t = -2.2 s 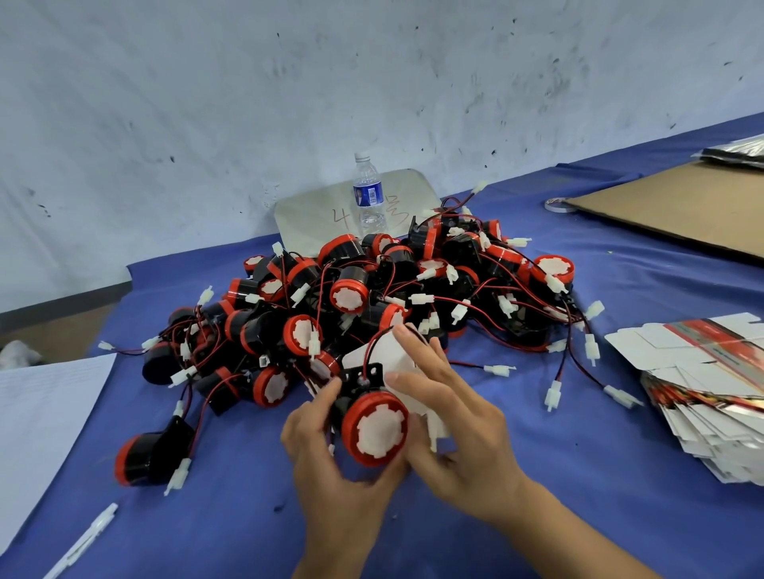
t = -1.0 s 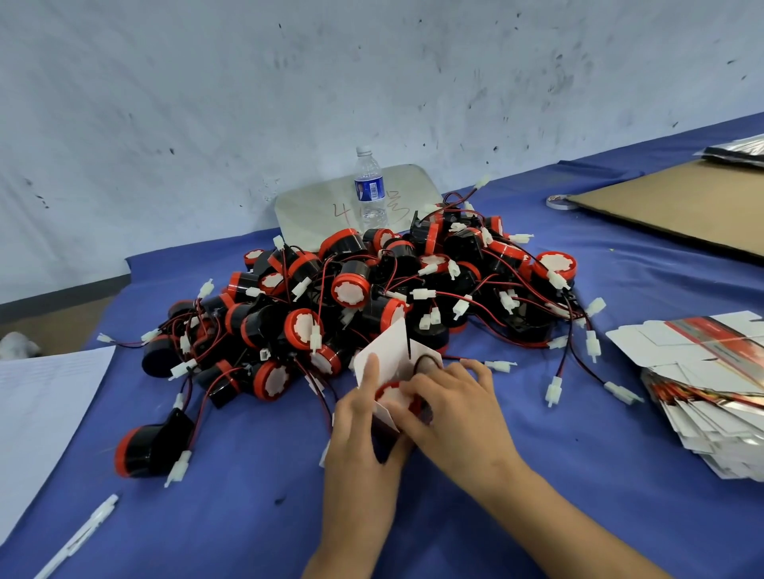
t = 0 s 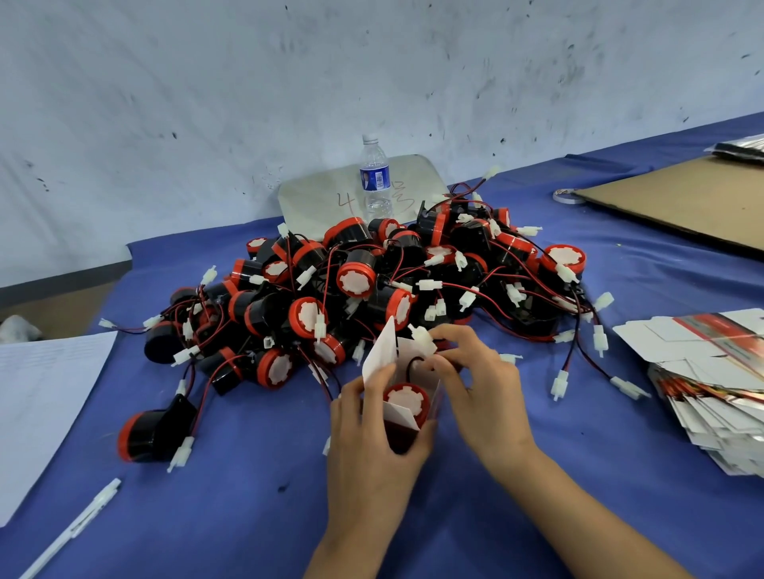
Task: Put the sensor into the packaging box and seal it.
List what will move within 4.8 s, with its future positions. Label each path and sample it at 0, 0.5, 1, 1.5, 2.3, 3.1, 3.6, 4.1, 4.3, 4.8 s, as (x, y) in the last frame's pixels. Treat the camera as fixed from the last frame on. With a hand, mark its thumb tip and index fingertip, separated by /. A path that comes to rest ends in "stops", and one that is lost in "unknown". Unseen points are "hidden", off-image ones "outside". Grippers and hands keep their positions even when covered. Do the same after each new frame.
black and red round sensor: (406, 404) (405, 404) (404, 402) (404, 403) (398, 395) (399, 394) (394, 383) (382, 385) (379, 381) (389, 388)
red and white packaging box: (403, 406) (404, 407) (401, 407) (405, 406) (397, 402) (396, 400) (392, 399) (385, 388) (387, 382) (392, 388)
left hand: (445, 424)/(404, 363) (443, 426)/(391, 352) (441, 427)/(404, 360) (445, 424)/(375, 350) (435, 418)/(355, 349) (437, 416)/(368, 351) (432, 422)/(371, 352) (388, 409)/(327, 349) (376, 405)/(340, 354) (398, 398)/(394, 356)
right hand: (433, 354)/(424, 336) (425, 363)/(410, 369) (429, 372)/(417, 370) (425, 375)/(418, 381) (413, 365)/(402, 355) (412, 360)/(418, 359) (403, 361)/(400, 375) (405, 358)/(386, 355) (428, 345)/(428, 339) (405, 369)/(400, 337)

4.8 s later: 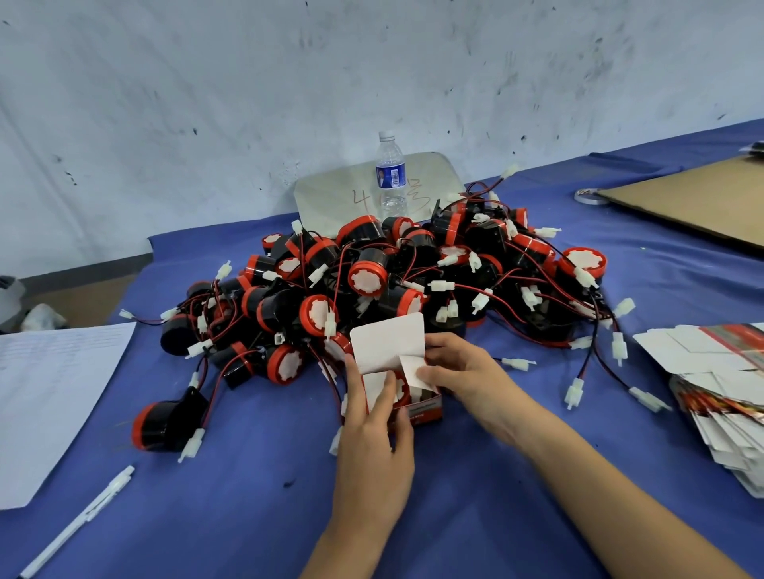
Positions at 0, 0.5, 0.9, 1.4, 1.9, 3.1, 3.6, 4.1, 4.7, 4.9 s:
red and white packaging box: (400, 389) (400, 384) (400, 389) (408, 393) (403, 389) (403, 389) (403, 389) (405, 387) (420, 395) (422, 397)
left hand: (406, 400)/(403, 357) (387, 444)/(407, 393) (411, 427)/(420, 391) (437, 420)/(431, 401) (429, 411)/(433, 401) (373, 397)/(380, 391) (373, 404)/(380, 396) (394, 406)/(403, 394) (449, 417)/(414, 379) (458, 420)/(422, 381)
right hand: (414, 370)/(410, 337) (415, 369)/(407, 347) (410, 373)/(402, 356) (415, 344)/(408, 359) (408, 365)/(397, 358) (427, 391)/(393, 373) (417, 387)/(396, 330) (415, 418)/(389, 360) (415, 360)/(415, 355) (428, 344)/(428, 363)

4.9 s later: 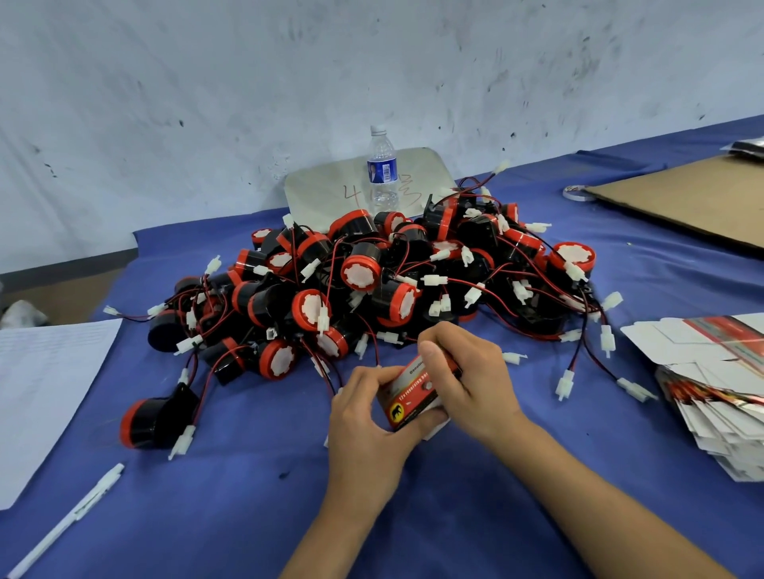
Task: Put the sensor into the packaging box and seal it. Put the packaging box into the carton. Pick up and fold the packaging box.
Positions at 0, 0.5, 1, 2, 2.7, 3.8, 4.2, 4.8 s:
red and white packaging box: (417, 389) (421, 382) (409, 361) (646, 262) hidden hidden hidden hidden
red and white packaging box: (716, 341) (716, 341) (716, 341) (716, 341) (716, 341) (742, 347) (733, 340) outside
left hand: (452, 411)/(417, 374) (429, 407)/(408, 376) (390, 380)/(358, 343) (411, 394)/(400, 355) (407, 393)/(415, 368) stops
right hand: (422, 337)/(422, 356) (428, 323)/(445, 359) (405, 372)/(411, 353) (645, 272)/(567, 257) outside outside outside outside

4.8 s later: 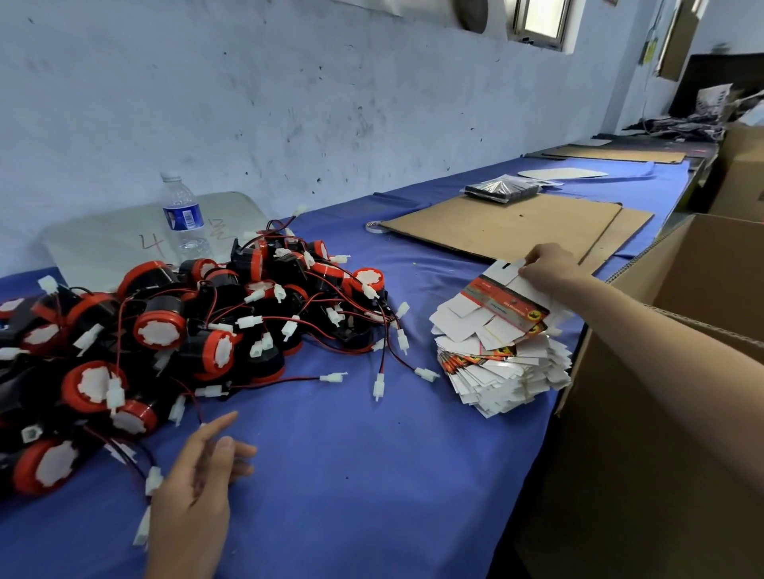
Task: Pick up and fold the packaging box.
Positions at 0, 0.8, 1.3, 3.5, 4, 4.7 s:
red and white packaging box: (499, 303) (487, 323) (495, 302) (268, 421) (234, 428) (247, 403)
left hand: (225, 440)/(237, 411) (225, 437)/(240, 413) (219, 432)/(240, 416) (284, 451)/(235, 400) (283, 444)/(174, 388) (280, 448)/(176, 379)
right hand: (524, 266)/(526, 264) (534, 340)/(479, 317) (519, 295)/(503, 286) (310, 395)/(280, 367) (268, 409)/(198, 420) (334, 354)/(276, 352)

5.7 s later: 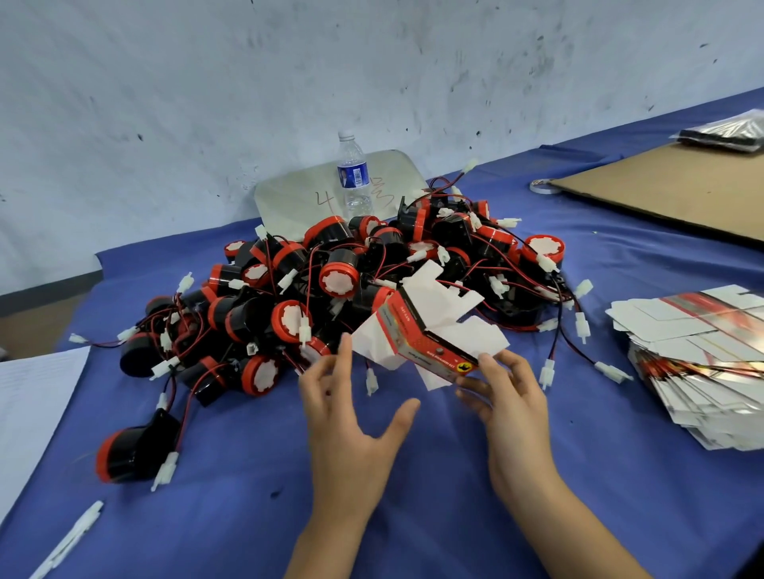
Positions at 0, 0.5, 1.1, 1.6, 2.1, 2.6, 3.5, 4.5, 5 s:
red and white packaging box: (424, 334) (426, 330) (417, 351) (448, 410) (436, 388) (431, 390) (423, 393) (408, 400) (429, 412)
left hand: (422, 401)/(348, 331) (438, 423)/(368, 335) (421, 411)/(429, 377) (471, 467)/(399, 339) (455, 425)/(351, 328) (444, 419)/(386, 359) (410, 408)/(389, 366) (400, 401)/(322, 322) (417, 397)/(394, 340)
right hand: (480, 353)/(480, 355) (463, 349)/(495, 322) (473, 380)/(468, 375) (471, 347)/(464, 313) (501, 347)/(432, 356) (484, 373)/(443, 309) (461, 383)/(452, 336) (403, 413)/(414, 362) (443, 372)/(434, 364)

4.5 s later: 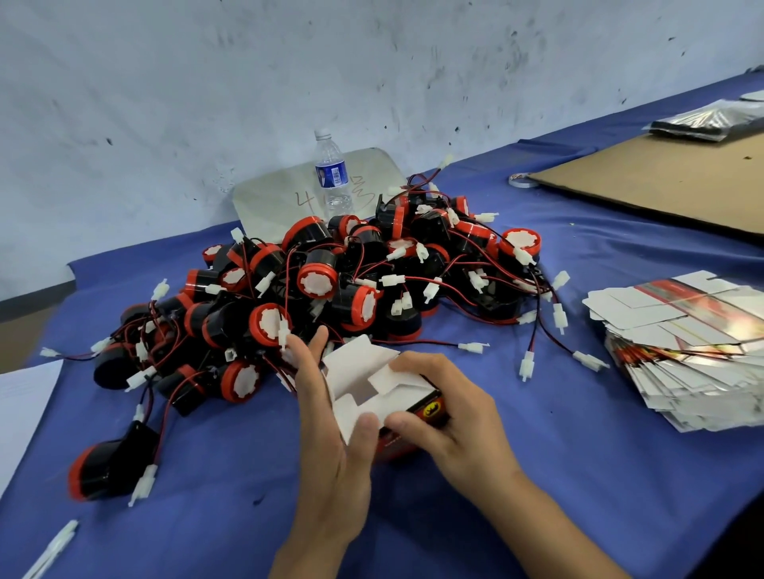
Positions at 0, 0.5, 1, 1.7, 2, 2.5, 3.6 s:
red and white packaging box: (384, 400) (406, 410) (424, 427) (422, 430) (399, 430) (398, 407) (393, 402)
left hand: (374, 401)/(294, 325) (393, 397)/(370, 339) (393, 398)/(407, 385) (479, 468)/(383, 343) (437, 466)/(381, 334) (426, 439)/(366, 346) (420, 424)/(354, 343)
right hand: (381, 413)/(391, 361) (420, 369)/(411, 362) (436, 373)/(408, 388) (427, 366)/(410, 391) (393, 399)/(387, 355) (396, 400)/(405, 331) (403, 427)/(402, 330)

